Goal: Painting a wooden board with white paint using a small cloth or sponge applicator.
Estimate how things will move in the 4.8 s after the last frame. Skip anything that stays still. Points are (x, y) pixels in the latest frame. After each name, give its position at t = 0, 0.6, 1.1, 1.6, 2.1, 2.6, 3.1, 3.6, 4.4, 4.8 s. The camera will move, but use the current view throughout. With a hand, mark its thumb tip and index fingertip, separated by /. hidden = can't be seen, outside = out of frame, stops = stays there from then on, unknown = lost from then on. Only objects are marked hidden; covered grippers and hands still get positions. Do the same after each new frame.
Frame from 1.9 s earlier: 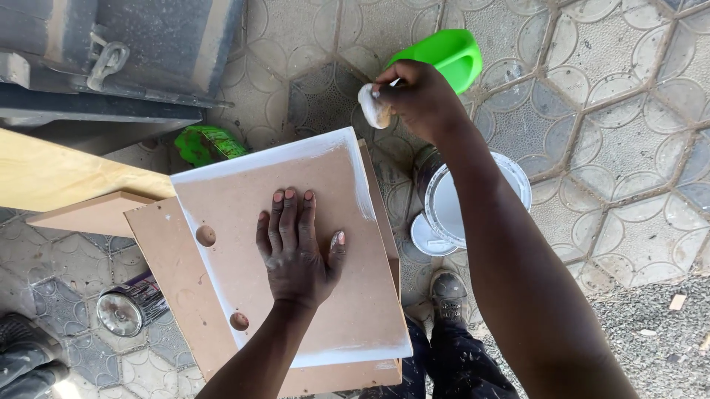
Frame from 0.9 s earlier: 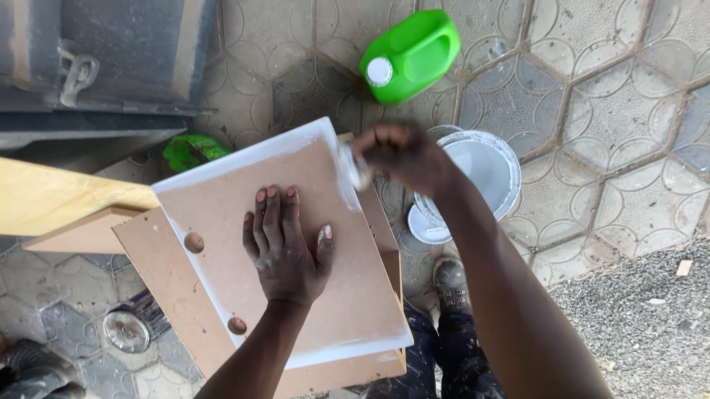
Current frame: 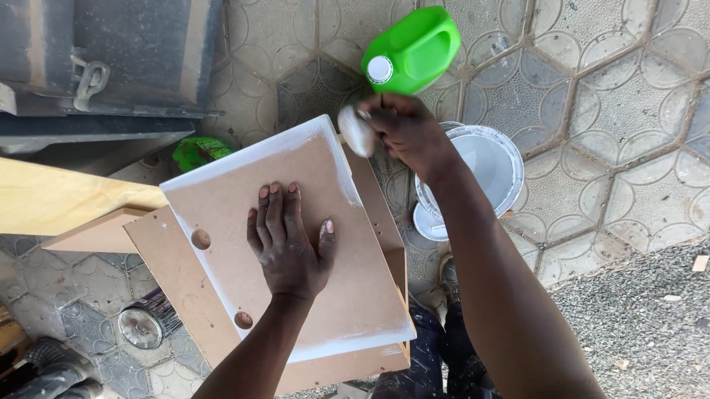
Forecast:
small paint-soaked cloth pad: (356, 130) (409, 252) (415, 331) (399, 287) (417, 320) (421, 356) (408, 305) (414, 325) (417, 318) (363, 254)
left hand: (328, 222)/(294, 186) (325, 220)/(289, 186) (337, 221)/(290, 185) (342, 226)/(290, 189) stops
right hand: (364, 113)/(358, 115) (426, 239)/(424, 247) (415, 330)/(413, 319) (409, 284)/(411, 291) (423, 318)/(427, 323) (424, 364)/(423, 365) (421, 310)/(421, 315) (422, 326)/(418, 322) (423, 316)/(417, 313) (366, 256)/(361, 248)

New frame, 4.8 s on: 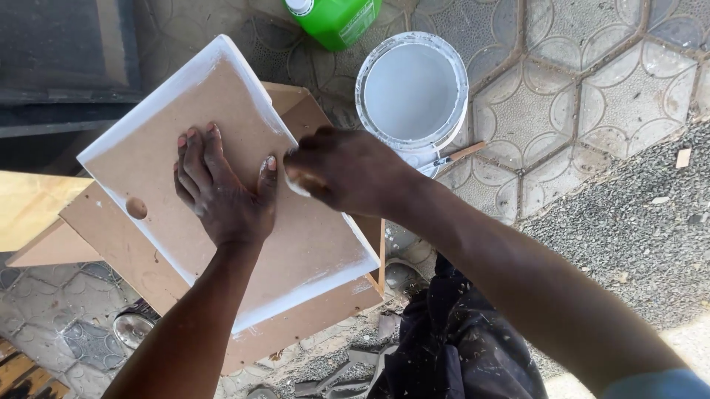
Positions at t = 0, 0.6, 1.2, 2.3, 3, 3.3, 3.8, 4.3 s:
small paint-soaked cloth pad: (296, 180) (354, 234) (380, 245) (301, 112) (363, 216) (413, 282) (364, 222) (367, 209)
right hand: (300, 181)/(294, 175) (361, 235)/(353, 234) (379, 236)/(374, 234) (313, 98)/(307, 103) (360, 204)/(347, 208) (413, 266)/(400, 268) (374, 208)/(369, 214) (370, 192)/(365, 191)

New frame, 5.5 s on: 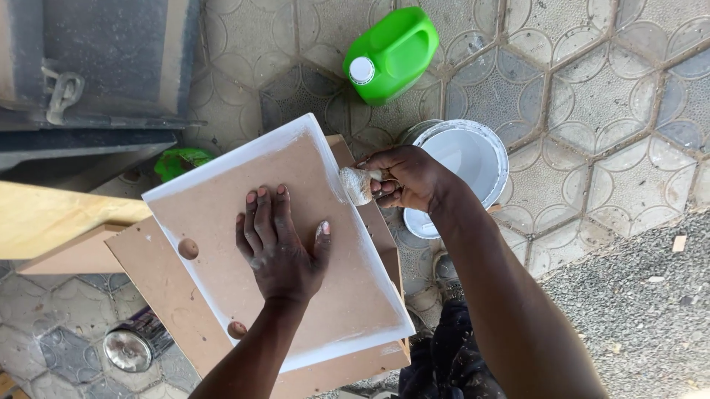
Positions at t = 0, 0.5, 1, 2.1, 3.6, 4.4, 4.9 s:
small paint-soaked cloth pad: (356, 185) (345, 130) (352, 257) (318, 322) (362, 241) (451, 221) (441, 149)
white-edged wooden board with two round holes: (280, 246) (280, 246) (280, 246) (277, 248) (256, 246) (234, 290) (234, 290)
left hand: (324, 224)/(283, 188) (321, 223)/(279, 188) (302, 229)/(266, 200) (229, 337)/(224, 352) (206, 331)/(205, 333) (290, 330)/(309, 342) (283, 280)/(304, 290)
right hand: (364, 168)/(359, 167) (352, 110)/(356, 124) (356, 253)/(361, 244) (323, 321)/(324, 307) (390, 238)/(375, 264) (462, 220)/(458, 207) (438, 155)/(434, 148)

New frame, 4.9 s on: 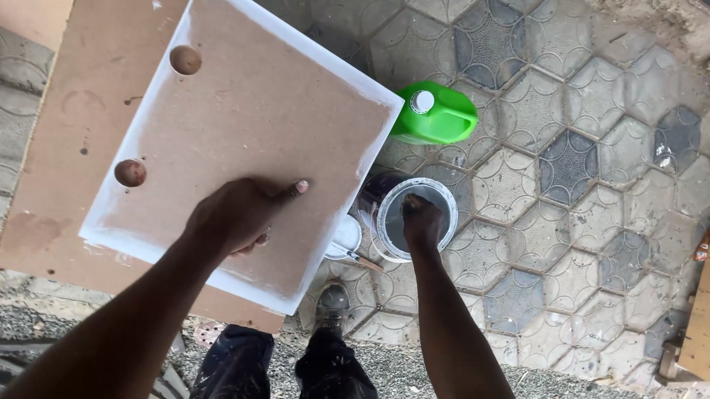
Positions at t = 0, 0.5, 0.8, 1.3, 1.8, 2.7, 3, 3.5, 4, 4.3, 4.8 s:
small paint-soaked cloth pad: (412, 203) (408, 198) (408, 209) (398, 220) (401, 218) (407, 203) (410, 202) (405, 220) (405, 222) (407, 219) (408, 229)
left hand: (298, 183)/(282, 207) (300, 176)/(282, 219) (301, 177)/(280, 222) (295, 182)/(278, 220) (297, 176)/(271, 231) stops
right hand: (407, 204)/(407, 197) (402, 199)/(402, 195) (421, 203)/(417, 207) (408, 219)/(407, 220) (410, 211)/(405, 216) (404, 204)/(400, 201) (404, 206)/(398, 206) (416, 223)/(410, 219) (415, 216)/(416, 220) (417, 216)/(421, 223) (415, 230)/(411, 240)

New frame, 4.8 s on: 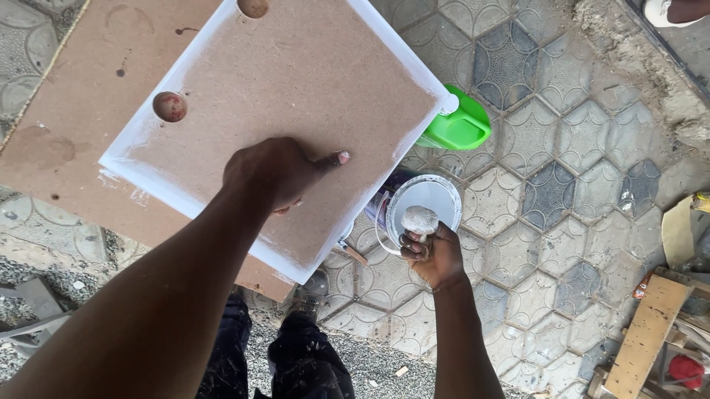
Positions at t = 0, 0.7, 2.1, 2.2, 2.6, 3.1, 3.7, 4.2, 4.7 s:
small paint-soaked cloth pad: (419, 221) (351, 189) (285, 277) (359, 196) (357, 195) (335, 178) (270, 257) (272, 231) (284, 189)
left hand: (344, 148)/(304, 196) (284, 152)/(253, 188) (274, 140)/(246, 180) (279, 139)/(244, 177) (272, 139)/(244, 178) (279, 134)/(244, 180) (273, 140)/(247, 178) (254, 116)/(247, 179) (241, 106)/(242, 162)
right hand: (425, 223)/(421, 232) (350, 194)/(353, 186) (291, 299)/(282, 279) (356, 212)/(356, 198) (351, 209)/(351, 203) (351, 196)/(350, 193) (268, 277)/(260, 270) (272, 255)/(269, 252) (289, 212)/(282, 211)

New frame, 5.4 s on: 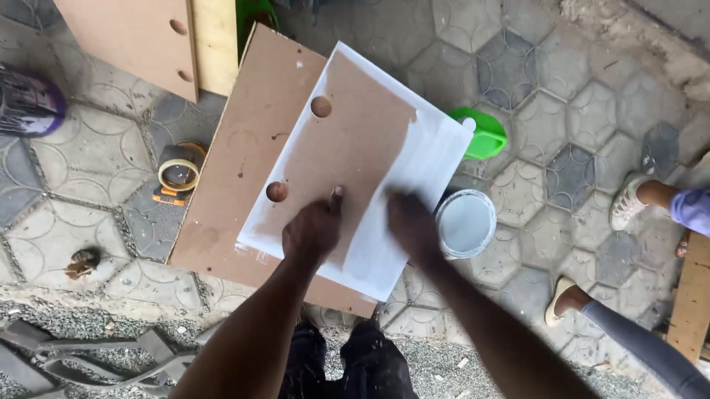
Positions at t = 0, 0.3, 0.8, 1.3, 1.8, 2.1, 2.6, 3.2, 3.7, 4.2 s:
small paint-soaked cloth pad: (393, 196) (422, 143) (413, 109) (348, 287) (458, 223) (451, 208) (450, 219) (457, 226) (386, 211) (375, 186)
left hand: (338, 186)/(333, 222) (336, 185)/(336, 224) (337, 186)/(337, 225) (341, 185)/(338, 228) (449, 299)/(432, 317) (449, 283)/(439, 273) (448, 281)/(436, 273) (442, 272)/(449, 273) (320, 175)/(292, 200) (301, 170)/(295, 200)
right hand: (392, 204)/(394, 210) (416, 148)/(420, 150) (421, 107)/(426, 96) (353, 291)/(356, 282) (456, 221)/(453, 221) (446, 210)/(444, 211) (453, 212)/(453, 215) (465, 211)/(459, 213) (401, 212)/(388, 203) (367, 190)/(369, 189)

